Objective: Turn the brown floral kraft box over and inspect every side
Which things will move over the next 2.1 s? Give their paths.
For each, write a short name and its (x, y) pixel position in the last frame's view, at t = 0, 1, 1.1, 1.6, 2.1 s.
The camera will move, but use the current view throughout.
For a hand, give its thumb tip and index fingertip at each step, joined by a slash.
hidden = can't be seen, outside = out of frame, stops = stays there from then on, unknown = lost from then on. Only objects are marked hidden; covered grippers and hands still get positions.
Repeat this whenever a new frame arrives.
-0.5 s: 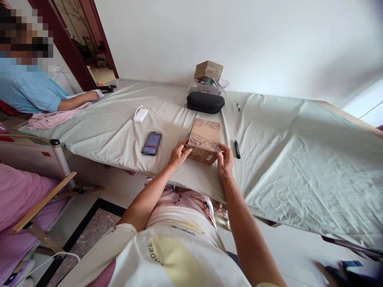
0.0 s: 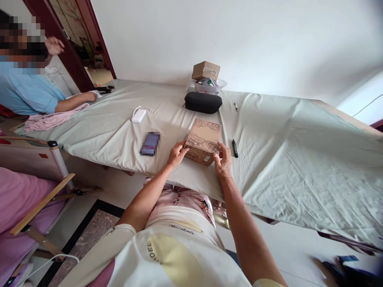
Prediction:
brown floral kraft box: (203, 141) (202, 137) (202, 137) (200, 135) (212, 139)
left hand: (189, 146)/(189, 143) (187, 146)/(186, 142) (187, 147)/(186, 141) (186, 145)/(187, 138) (210, 142)/(205, 137)

